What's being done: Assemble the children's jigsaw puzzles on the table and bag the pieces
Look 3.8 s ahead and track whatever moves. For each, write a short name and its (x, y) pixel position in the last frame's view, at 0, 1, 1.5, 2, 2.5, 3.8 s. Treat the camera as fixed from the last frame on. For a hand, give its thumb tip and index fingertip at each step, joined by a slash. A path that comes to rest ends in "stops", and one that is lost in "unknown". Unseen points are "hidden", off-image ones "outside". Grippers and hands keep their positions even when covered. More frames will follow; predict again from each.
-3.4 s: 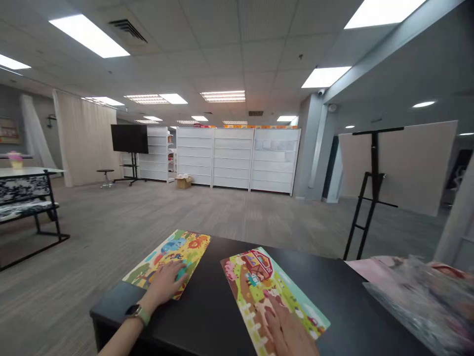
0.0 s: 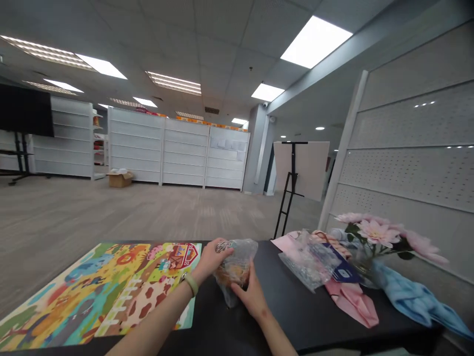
clear plastic bag: (236, 267) (238, 261) (273, 241) (290, 242) (307, 243) (307, 243)
pile of jigsaw pieces: (235, 274) (226, 288) (235, 285) (237, 287) (225, 285) (239, 278)
left hand: (233, 247)/(229, 247) (221, 237)/(213, 220) (228, 328)/(235, 282) (225, 309)/(233, 288) (226, 309)/(230, 279) (172, 319)/(173, 293)

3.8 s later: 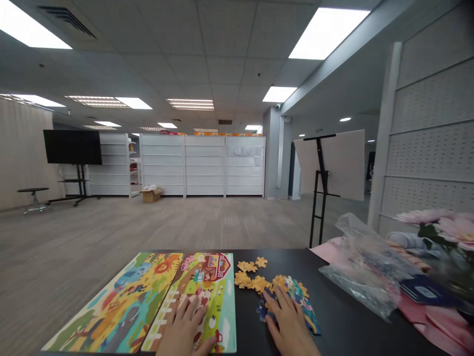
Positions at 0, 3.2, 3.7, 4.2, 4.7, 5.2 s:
jungle animal puzzle board: (124, 297) (92, 330) (94, 322) (90, 325) (102, 311) (115, 303)
farm puzzle board: (199, 297) hidden hidden hidden (193, 299) (191, 303)
left hand: (212, 340)/(209, 308) outside/(130, 335) outside/(130, 332) outside/(132, 321) (117, 344)/(133, 311) (117, 340)/(130, 310)

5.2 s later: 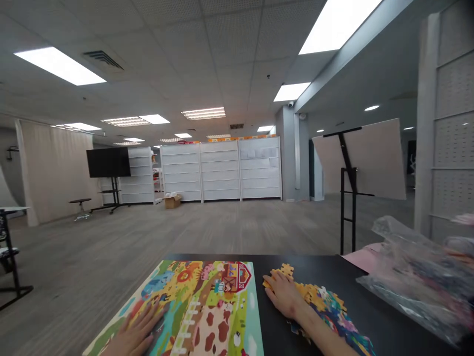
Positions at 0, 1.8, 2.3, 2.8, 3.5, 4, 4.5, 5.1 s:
jungle animal puzzle board: (154, 302) (160, 294) stops
farm puzzle board: (218, 307) (222, 295) (219, 297) (215, 299) stops
pile of jigsaw pieces: (315, 301) (330, 316) (330, 316) (337, 319) (318, 300) (326, 308) stops
right hand: (268, 286)/(264, 276) (240, 313)/(237, 289) (238, 322)/(236, 298) (286, 305)/(286, 278) (339, 296)/(330, 283) (319, 283)/(310, 277) (292, 269)/(288, 263) (311, 289)/(305, 271)

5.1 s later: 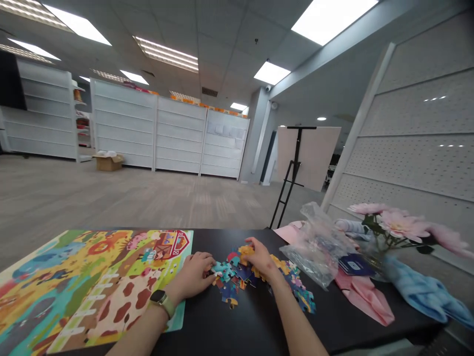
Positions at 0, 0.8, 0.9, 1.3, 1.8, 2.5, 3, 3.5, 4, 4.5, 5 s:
pile of jigsaw pieces: (256, 273) (263, 275) (263, 275) (263, 275) (263, 275) (263, 275) (269, 275) (272, 273) stops
left hand: (215, 276)/(218, 268) (213, 253)/(215, 253) (211, 253)/(214, 251) (205, 258)/(211, 253) (213, 275)/(215, 261) (212, 268)/(218, 253) (214, 286)/(223, 261) (201, 285)/(222, 266) (201, 272)/(213, 254) (208, 277)/(216, 255) (206, 275)/(218, 253)
right hand: (246, 258)/(245, 243) (224, 251)/(224, 252) (226, 247)/(225, 246) (224, 259)/(219, 253) (241, 251)/(239, 247) (247, 241)/(243, 245) (224, 267)/(223, 254) (243, 253)/(238, 250) (219, 271)/(211, 263) (230, 263)/(226, 255) (220, 266)/(214, 259)

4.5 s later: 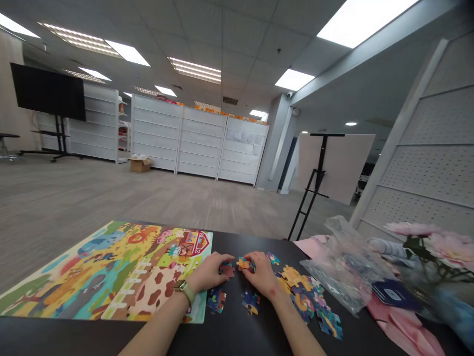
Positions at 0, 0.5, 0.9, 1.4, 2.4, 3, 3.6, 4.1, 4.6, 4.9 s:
reddish-brown jigsaw piece: hidden (232, 273) (239, 261) (235, 264) (230, 269) (228, 270) (229, 269) stops
blue patterned jigsaw piece: (217, 301) (217, 301) (219, 300) (222, 250) (227, 253) stops
left hand: (226, 280)/(234, 260) (225, 278)/(237, 258) (212, 310)/(221, 288) (225, 249)/(224, 242) (228, 247)/(227, 245) stops
right hand: (247, 269)/(244, 261) (238, 271)/(232, 263) (244, 265)/(242, 249) (236, 267)/(245, 264) (228, 273)/(232, 268) (226, 275)/(230, 269) (228, 272)/(234, 267) (229, 269)/(235, 268) (227, 273)/(235, 271) (227, 273)/(235, 272)

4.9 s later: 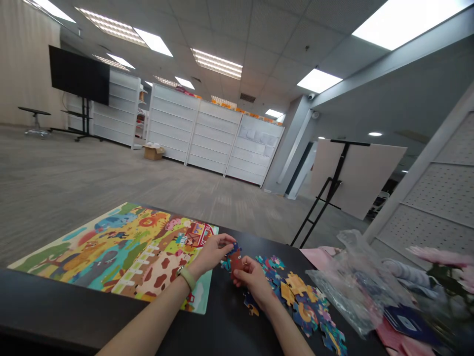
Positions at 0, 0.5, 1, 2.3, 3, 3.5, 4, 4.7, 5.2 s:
reddish-brown jigsaw piece: (236, 264) (236, 270) (230, 305) (231, 325) (231, 328) (236, 332) stops
blue patterned jigsaw piece: (235, 249) (232, 248) (232, 279) (232, 297) (233, 299) stops
navy and orange jigsaw piece: (252, 305) (252, 305) (252, 305) (251, 320) (255, 323) (249, 327) (247, 335) (251, 319) (248, 312)
left hand: (236, 245)/(236, 244) (237, 258)/(237, 244) (236, 288)/(240, 279) (219, 349)/(237, 334) (219, 346)/(238, 332) (220, 350)/(241, 348) (222, 349)/(243, 343) (221, 349)/(240, 349) (222, 349)/(241, 345)
right hand: (232, 270)/(240, 270) (235, 265)/(241, 268) (264, 249)/(265, 259) (265, 334)/(261, 305) (262, 337)/(258, 322) (264, 345)/(252, 333) outside/(250, 350) (262, 332)/(252, 318) (259, 323)/(249, 313)

